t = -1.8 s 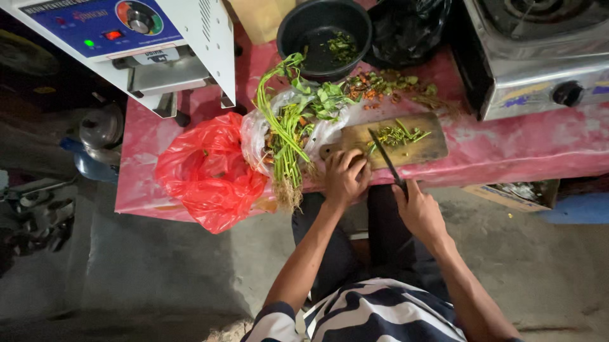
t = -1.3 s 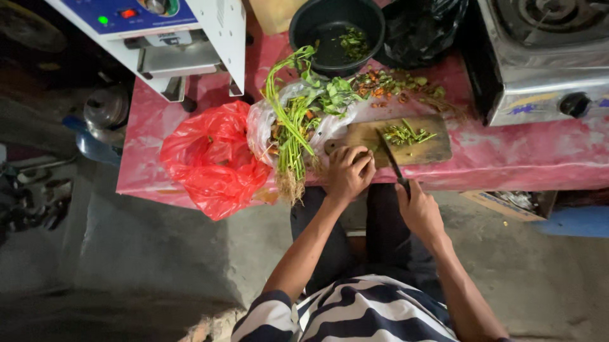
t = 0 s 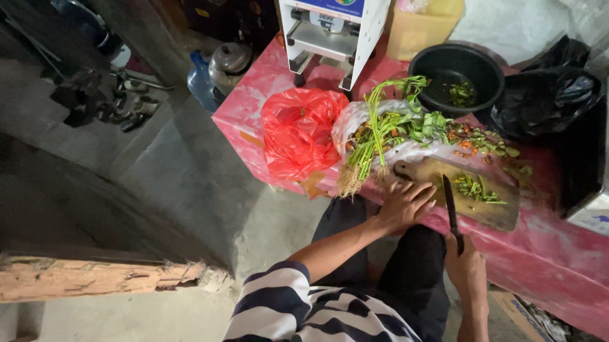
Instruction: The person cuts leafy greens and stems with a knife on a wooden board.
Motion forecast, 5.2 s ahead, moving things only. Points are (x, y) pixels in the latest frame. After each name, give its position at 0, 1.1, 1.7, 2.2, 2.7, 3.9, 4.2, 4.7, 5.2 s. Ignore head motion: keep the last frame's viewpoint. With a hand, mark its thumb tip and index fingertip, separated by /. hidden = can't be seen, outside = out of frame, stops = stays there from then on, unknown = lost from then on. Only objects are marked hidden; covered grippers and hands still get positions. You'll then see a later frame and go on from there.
black-handled kitchen knife: (451, 211) (490, 237) (478, 231) (479, 233) (446, 115) (478, 86) (524, 173) (528, 241) (484, 212)
wooden cutting board: (464, 195) (464, 193) (469, 207) (452, 194) (432, 90) (412, 59) (438, 161) (456, 190) (456, 187)
chopped green stem pieces: (476, 190) (476, 190) (486, 204) (460, 186) (433, 84) (453, 92) stops
left hand: (432, 204)/(433, 190) (418, 219)/(443, 168) (414, 211)/(442, 172) (402, 190)/(440, 155) (383, 86)/(429, 30) (367, 64)/(407, 2) (387, 158)/(421, 116) (405, 180)/(433, 148) (390, 157)/(377, 142)
right hand: (451, 235)/(455, 243) (483, 265)/(472, 264) (468, 261)/(456, 259) (470, 262)/(462, 257) (440, 150)/(432, 155) (470, 112)/(456, 124) (506, 205)/(493, 197) (514, 262)/(501, 257) (475, 238)/(462, 241)

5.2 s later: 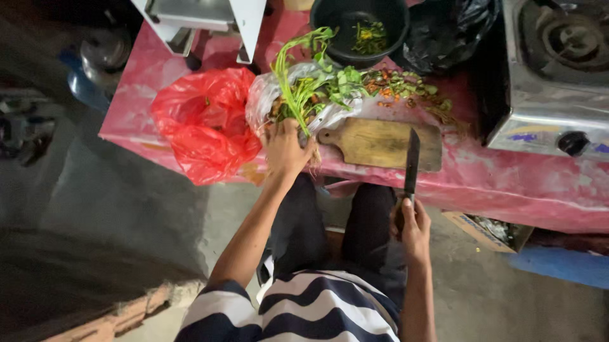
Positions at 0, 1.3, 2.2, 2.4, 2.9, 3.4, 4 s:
black-handled kitchen knife: (411, 171) (427, 160) (407, 183) (402, 196) (383, 162) (388, 161) (385, 171)
leafy water spinach stalks: (293, 100) (327, 125) (322, 149) stops
left hand: (312, 138)/(295, 126) (349, 166)/(342, 139) (370, 162)/(373, 150) (371, 156)/(373, 150) stops
right hand: (408, 199)/(399, 203) (388, 193)/(401, 187) (398, 212)/(408, 209) (395, 227)/(409, 208) (380, 190)/(389, 171) (386, 186)/(395, 170) (383, 197)/(393, 179)

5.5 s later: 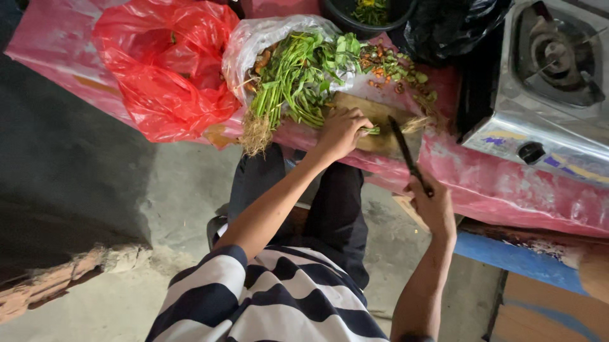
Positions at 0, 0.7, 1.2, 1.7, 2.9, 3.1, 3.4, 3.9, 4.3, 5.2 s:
black-handled kitchen knife: (407, 154) (398, 145) (405, 148) (414, 146) stops
leafy water spinach stalks: (312, 118) (310, 118) (330, 97) outside (322, 36) (338, 47) (371, 43) (354, 51) outside (338, 13)
left hand: (364, 133)/(369, 127) (367, 133)/(367, 125) (390, 113)/(397, 110) outside (305, 10)/(299, 8) (320, 35)/(314, 28) (357, 71)/(365, 53) (351, 62)/(351, 53) (352, 61)/(351, 52) outside
right hand: (409, 179)/(411, 163) (394, 171)/(396, 160) (394, 172)/(397, 160) (402, 170)/(407, 157) stops

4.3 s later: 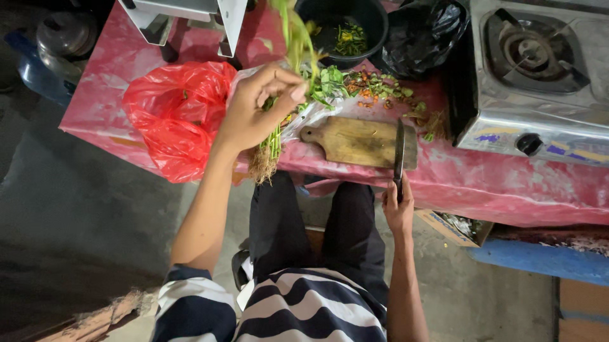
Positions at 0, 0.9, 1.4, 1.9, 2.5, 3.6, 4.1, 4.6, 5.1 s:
black-handled kitchen knife: (399, 159) (400, 158) (399, 159) (399, 159) (398, 160) (288, 150) (289, 136) (371, 171) (379, 176)
leafy water spinach stalks: (297, 40) (267, 64) (263, 42) (259, 60) (305, 52) (254, 9) (170, 32) (363, 84) (345, 129)
left hand: (298, 94)/(298, 87) (198, 34)/(217, 44) (149, 37)/(185, 33) (188, 47)/(211, 44) (259, 112)/(272, 92) (214, 76)/(202, 60) (206, 94)/(188, 61) (348, 151)/(347, 133) (329, 179)/(325, 172)
right hand: (391, 183)/(392, 171) (391, 183)/(395, 170) (391, 183)/(394, 171) (390, 183)/(393, 171) (390, 182)/(393, 170) (289, 159)/(292, 141) (290, 156)/(288, 149) (366, 196)/(364, 184) (375, 200)/(373, 195)

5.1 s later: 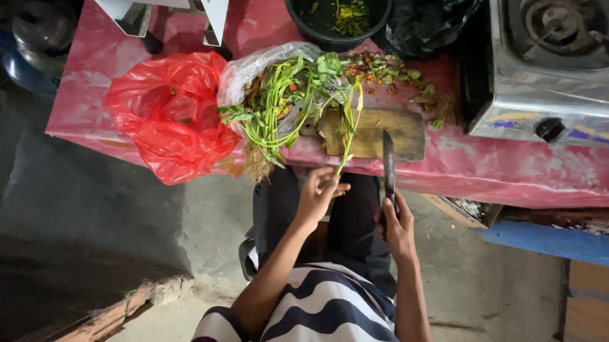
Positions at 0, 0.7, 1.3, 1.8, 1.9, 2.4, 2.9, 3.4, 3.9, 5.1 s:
black-handled kitchen knife: (389, 173) (386, 167) (375, 172) (374, 169) (374, 168) (372, 169) (372, 168) (370, 167) (382, 166) (369, 170)
leafy water spinach stalks: (351, 122) (367, 99) (374, 91) (372, 91) (372, 92) (380, 86) (368, 92) (367, 87) (364, 108) (358, 115)
left hand: (335, 178)/(331, 169) (353, 154)/(356, 153) (356, 141)/(355, 141) (356, 143)/(355, 142) (356, 142)/(355, 142) (353, 141)/(359, 142) (358, 140)/(357, 144) (349, 145)/(356, 144) (349, 157)/(348, 163) (346, 166)/(345, 172)
right hand: (386, 201)/(383, 194) (383, 196)/(382, 183) (383, 189)/(373, 181) (385, 188)/(373, 175) (385, 188)/(373, 176) (380, 189)/(372, 179) (379, 188)/(370, 180) (378, 189)/(369, 179) (390, 191)/(383, 177) (375, 191)/(369, 178)

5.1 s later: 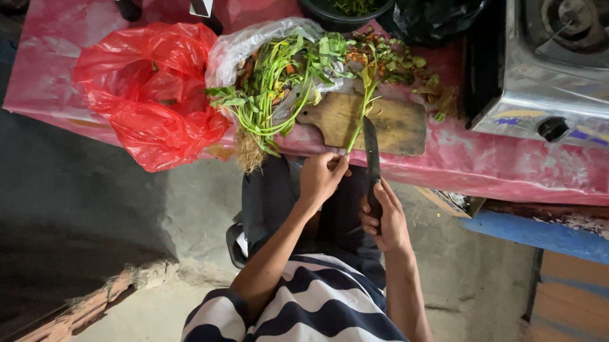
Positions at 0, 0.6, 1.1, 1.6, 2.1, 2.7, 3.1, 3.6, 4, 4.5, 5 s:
black-handled kitchen knife: (373, 163) (366, 166) (370, 161) (374, 161) (372, 160) (369, 158) (365, 158) (366, 156) stops
leafy water spinach stalks: (364, 103) (364, 103) (358, 108) (356, 103) (359, 106) (365, 103) (362, 99) (355, 110) stops
right hand: (379, 186)/(372, 172) (367, 188)/(359, 188) (371, 187)/(366, 192) (374, 188)/(369, 190) (373, 187)/(365, 188) (371, 182)/(363, 183) (370, 180)/(360, 178) (367, 180)/(359, 176) (370, 177)/(363, 172) (368, 178)/(359, 172) (367, 178)/(364, 165)

